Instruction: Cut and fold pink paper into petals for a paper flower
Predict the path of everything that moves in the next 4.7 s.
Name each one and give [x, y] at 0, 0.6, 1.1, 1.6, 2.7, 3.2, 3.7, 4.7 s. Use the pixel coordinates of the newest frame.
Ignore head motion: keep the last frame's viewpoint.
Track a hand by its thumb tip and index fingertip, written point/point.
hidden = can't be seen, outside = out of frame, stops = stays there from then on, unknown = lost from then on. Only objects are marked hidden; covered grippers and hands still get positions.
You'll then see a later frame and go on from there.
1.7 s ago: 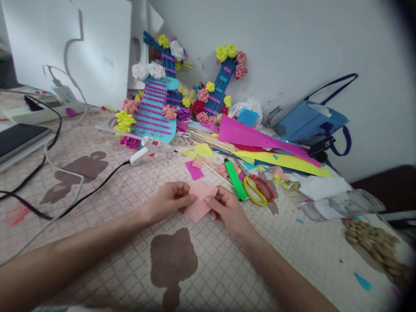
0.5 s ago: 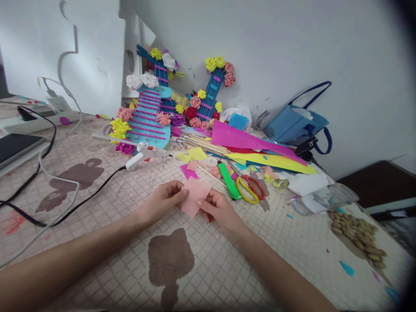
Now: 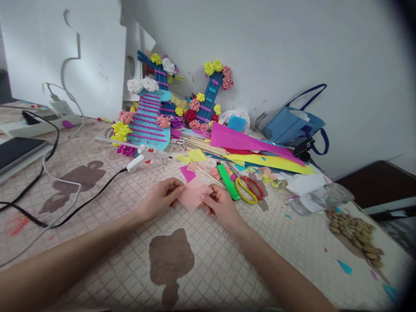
pink paper square: [193, 195] [204, 155] [201, 160] stops
green utility knife: [228, 182] [228, 182] [226, 178] [227, 177] [242, 177] hidden hidden [243, 183]
right hand: [201, 195]/[205, 197] [210, 154]/[213, 155] [226, 182]/[230, 175] [226, 182]/[229, 175] [240, 181]/[244, 177] [227, 173]/[221, 172] [221, 174]/[219, 176] [208, 184]/[205, 185]

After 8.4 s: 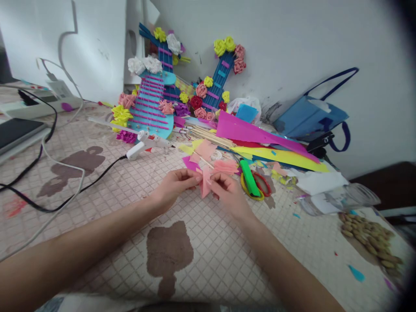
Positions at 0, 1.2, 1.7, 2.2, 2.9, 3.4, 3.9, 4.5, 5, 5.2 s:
folded pink paper petal: [205, 183] [202, 185] [202, 185] [202, 187] [201, 185] [197, 181] [198, 183] [192, 186] [181, 181] [182, 181]
folded pink paper petal: [208, 182] [209, 184] [209, 185] [204, 189] [202, 186] [199, 183] [199, 185] [193, 187] hidden hidden
left hand: [204, 180]/[201, 182] [202, 181]/[198, 169] [204, 184]/[199, 176] [205, 186]/[200, 180] [201, 180]/[197, 177] [199, 174]/[193, 172] [200, 174]/[195, 174] [202, 174]/[211, 178] [189, 168]/[193, 171] [192, 171]/[195, 175]
right hand: [208, 181]/[211, 187] [208, 182]/[212, 181] [208, 182]/[214, 185] [206, 185]/[208, 189] [206, 185]/[199, 175] [198, 192]/[197, 171] [200, 184]/[199, 181] [193, 187]/[195, 194] [228, 171]/[225, 167] [231, 171]/[228, 169]

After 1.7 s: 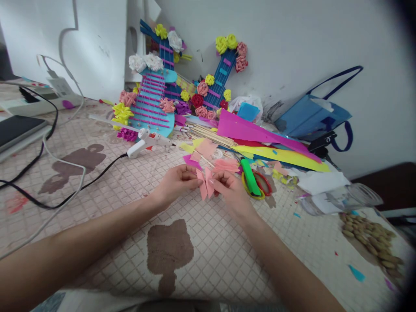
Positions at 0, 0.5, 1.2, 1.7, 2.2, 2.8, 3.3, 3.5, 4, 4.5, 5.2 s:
folded pink paper petal: [202, 184] [203, 185] [201, 183] [198, 180] [199, 182] [193, 184] [182, 179] [182, 180] [186, 176] stops
folded pink paper petal: [209, 184] [205, 187] [203, 185] [199, 181] [199, 184] [193, 185] hidden hidden hidden hidden hidden
left hand: [205, 183]/[200, 174] [206, 184]/[201, 178] [201, 178]/[197, 176] [199, 172]/[194, 171] [201, 173]/[196, 172] [203, 172]/[212, 177] [190, 167]/[194, 169] [192, 169]/[196, 173] [208, 179]/[201, 184] [205, 178]/[192, 185] [207, 181]/[199, 187]
right hand: [209, 180]/[214, 184] [206, 183]/[208, 187] [207, 184]/[199, 173] [199, 190]/[198, 170] [201, 182]/[200, 179] [194, 186]/[195, 193] [228, 170]/[225, 165] [232, 170]/[228, 168] [207, 179]/[210, 184] [230, 171]/[226, 170] [210, 181]/[214, 185]

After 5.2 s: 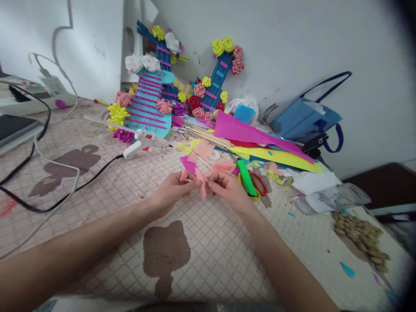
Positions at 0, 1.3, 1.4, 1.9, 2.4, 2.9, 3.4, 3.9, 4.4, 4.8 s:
folded pink paper petal: [183, 177] [181, 177] [181, 177] [180, 177] [179, 176] [178, 176] [179, 178] [177, 176] [174, 175] [174, 174]
left hand: [204, 182]/[197, 188] [202, 182]/[197, 190] [202, 182]/[196, 190] [202, 182]/[197, 190] [200, 179]/[196, 186] [202, 181]/[199, 181] [201, 179]/[196, 185] [201, 177]/[196, 184] [198, 174]/[196, 180] [199, 174]/[195, 178]
right hand: [207, 183]/[211, 186] [205, 183]/[206, 185] [206, 182]/[208, 183] [203, 185]/[205, 185] [207, 180]/[210, 185] [204, 182]/[206, 187] [202, 185]/[203, 190] [202, 186]/[199, 176] [199, 189]/[195, 174] [202, 188]/[196, 173]

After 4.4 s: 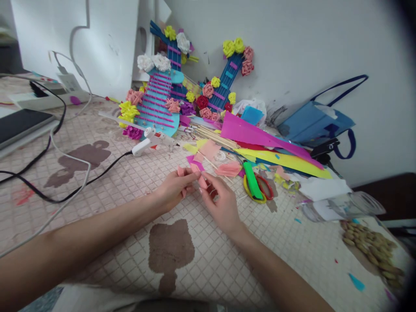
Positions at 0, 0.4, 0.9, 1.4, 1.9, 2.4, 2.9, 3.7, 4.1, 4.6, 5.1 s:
folded pink paper petal: [181, 173] [181, 172] [184, 173] [185, 174] [192, 187] [196, 190] [196, 188] [185, 171] [188, 175] stops
folded pink paper petal: [202, 181] [205, 180] [206, 183] [205, 180] [201, 185] [197, 190] [196, 189] hidden hidden hidden hidden
folded pink paper petal: [203, 182] [205, 181] [207, 184] [206, 182] [201, 186] [197, 191] hidden hidden hidden hidden hidden
folded pink paper petal: hidden hidden hidden hidden hidden hidden hidden [224, 169] [224, 173] [206, 186] [204, 186]
left hand: [205, 173]/[202, 180] [206, 173]/[201, 178] [207, 176]/[202, 181] [208, 179]/[202, 181] [203, 168]/[211, 174] [207, 171]/[218, 181] [207, 175]/[217, 178] [195, 170]/[199, 174] [201, 174]/[204, 180] [209, 179]/[205, 186] [209, 179]/[204, 185]
right hand: [204, 189]/[201, 174] [208, 188]/[203, 173] [207, 187]/[201, 172] [207, 184]/[208, 183] [202, 185]/[205, 191] [196, 186]/[200, 192] [195, 186]/[199, 191] [231, 174]/[227, 172] [228, 174]/[227, 175] [211, 181]/[212, 186] [208, 184]/[206, 191]

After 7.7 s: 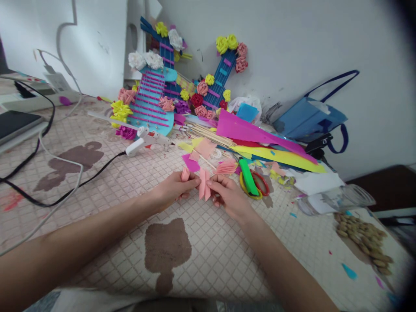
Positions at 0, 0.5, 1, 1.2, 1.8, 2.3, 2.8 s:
folded pink paper petal: [185, 175] [186, 176] [181, 172] [182, 173] [186, 184] [191, 194] [192, 191]
folded pink paper petal: [204, 185] [203, 185] [198, 178] [198, 180] [196, 185] [193, 193] [194, 190]
left hand: [204, 181]/[198, 188] [205, 182]/[201, 190] [201, 175]/[196, 183] [202, 177]/[197, 185] [201, 172]/[202, 185] [203, 168]/[217, 176] [192, 161]/[209, 171]
right hand: [206, 181]/[211, 187] [205, 183]/[209, 188] [202, 186]/[197, 173] [202, 184]/[201, 178] [199, 184]/[202, 189] [192, 186]/[197, 190] [190, 190]/[195, 191]

